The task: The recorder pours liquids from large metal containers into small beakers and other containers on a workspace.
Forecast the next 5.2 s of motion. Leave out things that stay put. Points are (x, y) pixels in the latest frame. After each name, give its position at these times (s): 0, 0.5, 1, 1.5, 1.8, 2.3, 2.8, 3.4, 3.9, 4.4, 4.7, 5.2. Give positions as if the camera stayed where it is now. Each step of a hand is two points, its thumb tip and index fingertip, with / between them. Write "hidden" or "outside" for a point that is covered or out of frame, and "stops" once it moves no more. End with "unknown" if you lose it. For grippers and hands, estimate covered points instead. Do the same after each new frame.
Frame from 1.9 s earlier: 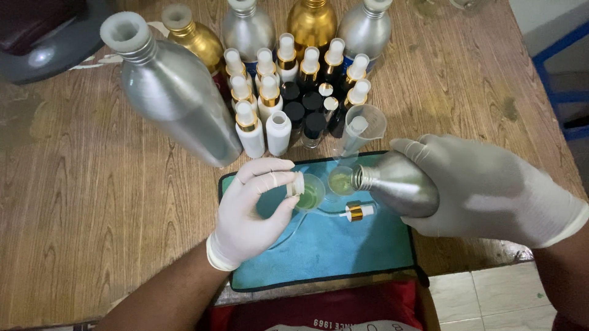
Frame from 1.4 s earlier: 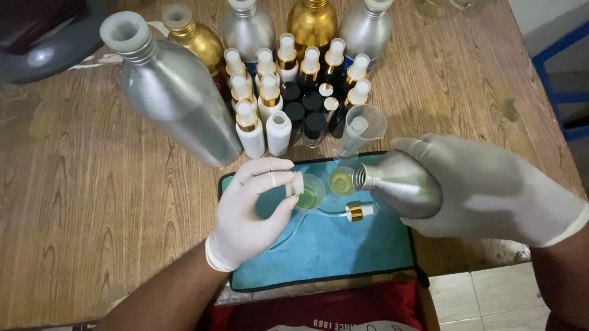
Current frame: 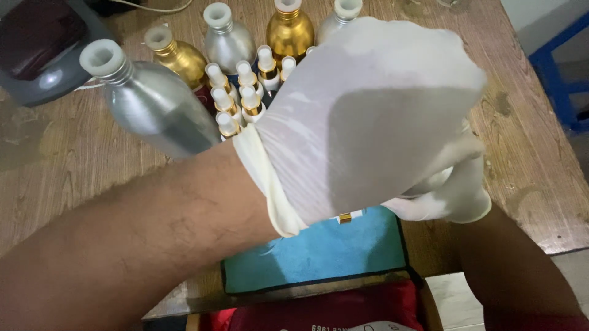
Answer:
large silver aluminium bottle: (433, 181) (432, 160) (433, 153) (436, 169) (417, 178) (422, 177) (431, 174) (435, 169) (423, 153) (421, 176) (421, 160) (419, 170)
white plastic bottle cap: hidden (436, 129) (436, 125) (432, 121) (432, 121) (424, 129) (423, 128) (421, 128) (424, 126) (423, 127) (417, 129) (411, 128)
left hand: (422, 113)/(442, 109) (420, 144)/(488, 73) (431, 149)/(486, 68) (420, 135)/(473, 96) (450, 145)/(452, 99) (412, 161)/(453, 118) (409, 152)/(471, 101) (424, 168)/(463, 67) (423, 150)/(468, 58) (426, 154)/(478, 44) (400, 155)/(456, 44) (417, 153)/(439, 25)
right hand: (418, 154)/(404, 145) (379, 193)/(395, 127) (383, 195)/(401, 114) (381, 196)/(396, 106) (390, 198)/(406, 104) (386, 196)/(399, 117) (382, 199)/(405, 106) (384, 202)/(405, 115) (383, 197)/(397, 117) (390, 163)/(397, 116) (384, 198)/(402, 114) (383, 192)/(407, 123)

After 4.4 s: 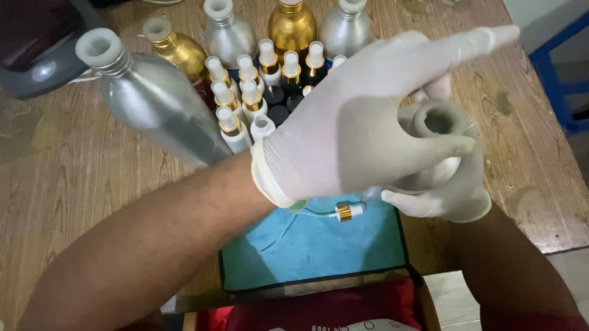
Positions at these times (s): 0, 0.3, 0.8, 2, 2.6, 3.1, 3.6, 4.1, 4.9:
large silver aluminium bottle: (427, 173) (431, 156) (428, 167) (396, 76) stops
white plastic bottle cap: (441, 120) (439, 121) (431, 121) (444, 15) (435, 12) stops
left hand: (438, 150)/(497, 36) (413, 151)/(477, 33) (432, 149)/(460, 13) (275, 212)/(282, 194) (289, 223)/(289, 186) (292, 218)/(292, 170) (289, 210)/(289, 166) (292, 214)/(292, 159) (300, 215)/(299, 158)
right hand: (395, 159)/(403, 112) (390, 195)/(411, 109) (389, 189)/(416, 118) (372, 101)/(417, 43) (434, 161)/(444, 111) (351, 203)/(346, 170) (337, 207)/(326, 165) (334, 200)/(324, 169) (326, 197)/(317, 174)

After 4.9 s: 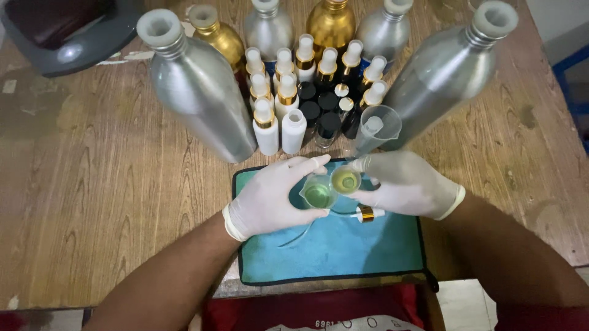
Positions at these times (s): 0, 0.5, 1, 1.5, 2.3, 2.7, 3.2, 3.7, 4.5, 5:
small clear measuring cup: (346, 180) (341, 181) (332, 182) (333, 181) (349, 188) (361, 186) (363, 183) (363, 183) (363, 183) hidden
large silver aluminium bottle: (204, 96) (204, 96) (204, 96) (204, 96) (204, 96) (204, 96) (204, 96) (198, 99) (186, 170) (253, 187)
white plastic bottle cap: (159, 28) (159, 28) (159, 28) (159, 28) (159, 28) (159, 28) (159, 28) (159, 28) (103, 145) (243, 162)
left hand: (323, 214)/(328, 156) (323, 213)/(327, 152) (322, 213)/(327, 150) (322, 214)/(327, 151) (322, 216)/(327, 153) (321, 210)/(326, 152) (292, 204)/(275, 165) (236, 131)/(140, 71) (219, 194)/(155, 106) (254, 233)/(253, 145)
right hand: (350, 198)/(341, 174) (348, 192)/(342, 174) (350, 191)/(338, 169) (354, 190)/(336, 169) (348, 200)/(350, 179) (351, 195)/(355, 186) (383, 212)/(395, 192) (426, 185)/(418, 148) (359, 170)/(359, 109) (263, 231)/(243, 129)

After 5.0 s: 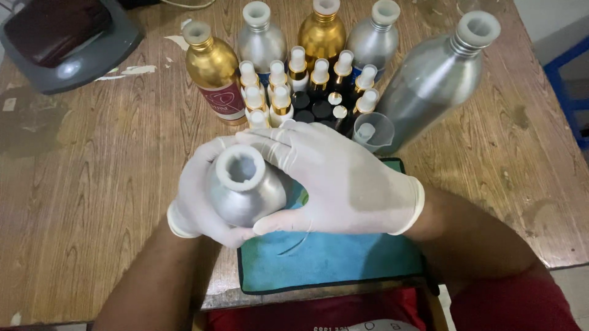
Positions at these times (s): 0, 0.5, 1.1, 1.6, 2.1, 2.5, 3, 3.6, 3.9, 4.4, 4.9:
large silver aluminium bottle: (250, 191) (251, 192) (243, 196) (241, 193) (239, 192) (238, 191) (240, 189) (246, 191) (251, 204) (252, 193) (253, 182)
white plastic bottle cap: (240, 167) (237, 171) (225, 171) (220, 167) (220, 166) (220, 165) (223, 162) (217, 156) (243, 172) (356, 185) (402, 191)
left hand: (253, 237)/(250, 152) (219, 222)/(248, 143) (218, 202)/(258, 151) (216, 236)/(239, 136) (224, 222)/(236, 111) (225, 207)/(229, 113) (231, 205)/(236, 106) (242, 191)/(230, 119) (252, 189)/(262, 140) (275, 221)/(305, 198) (262, 223)/(261, 128)
right hand: (261, 234)/(240, 136) (260, 233)/(242, 134) (255, 240)/(235, 150) (254, 239)/(244, 154) (252, 239)/(233, 136) (251, 238)/(233, 136) (254, 235)/(236, 138) (252, 235)/(235, 141) (251, 234)/(232, 144) (309, 246)/(298, 175) (401, 206)/(408, 206)

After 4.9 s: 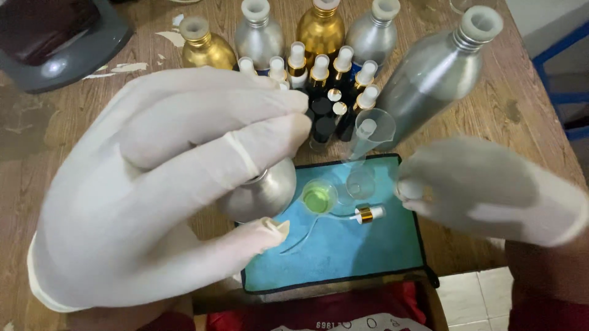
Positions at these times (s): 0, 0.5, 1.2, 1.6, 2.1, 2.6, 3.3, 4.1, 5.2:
small clear measuring cup: (360, 185) (360, 185) (366, 182) (373, 183) (373, 181) (377, 181) (384, 179) (389, 182) (391, 183)
large silver aluminium bottle: (258, 191) (258, 191) (258, 191) (258, 191) (259, 179) (261, 182) (282, 185) (281, 184) (278, 181)
left hand: (279, 227)/(285, 129) (289, 220)/(313, 122) (272, 248)/(284, 99) (255, 241)/(193, 129) (288, 242)/(222, 147) (289, 218)/(231, 144) (291, 221)/(283, 132) (294, 218)/(310, 142) (291, 212)/(323, 140)
right hand: (408, 204)/(414, 205) (378, 190)/(380, 181) (362, 202)/(358, 171) (361, 205)/(355, 181) (361, 200)/(355, 184) (365, 197)/(361, 180) (364, 200)/(364, 182) (367, 203)/(368, 179) (365, 205)/(359, 179)

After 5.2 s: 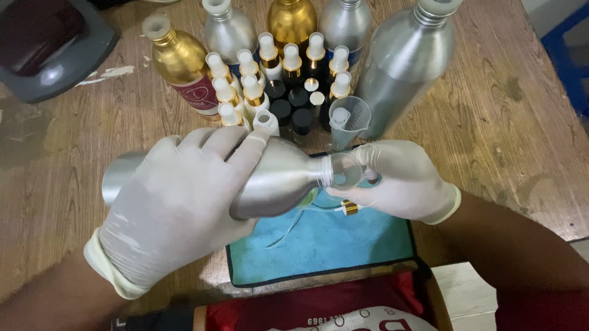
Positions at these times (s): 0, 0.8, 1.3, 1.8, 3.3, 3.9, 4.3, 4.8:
small clear measuring cup: (343, 172) (341, 172) (341, 172) (341, 172) (316, 179) (302, 185) (303, 183) (327, 176)
left hand: (244, 208)/(263, 133) (242, 206)/(262, 132) (246, 205)/(265, 131) (247, 204)/(265, 131) (254, 219)/(208, 122) (240, 229)/(203, 133) (240, 231)/(207, 135) (241, 228)/(211, 133)
right hand: (331, 195)/(326, 170) (329, 194)/(322, 167) (330, 195)/(320, 165) (330, 194)/(322, 164) (326, 191)/(317, 165) (332, 197)/(310, 168) (336, 199)/(310, 170) (318, 190)/(317, 165)

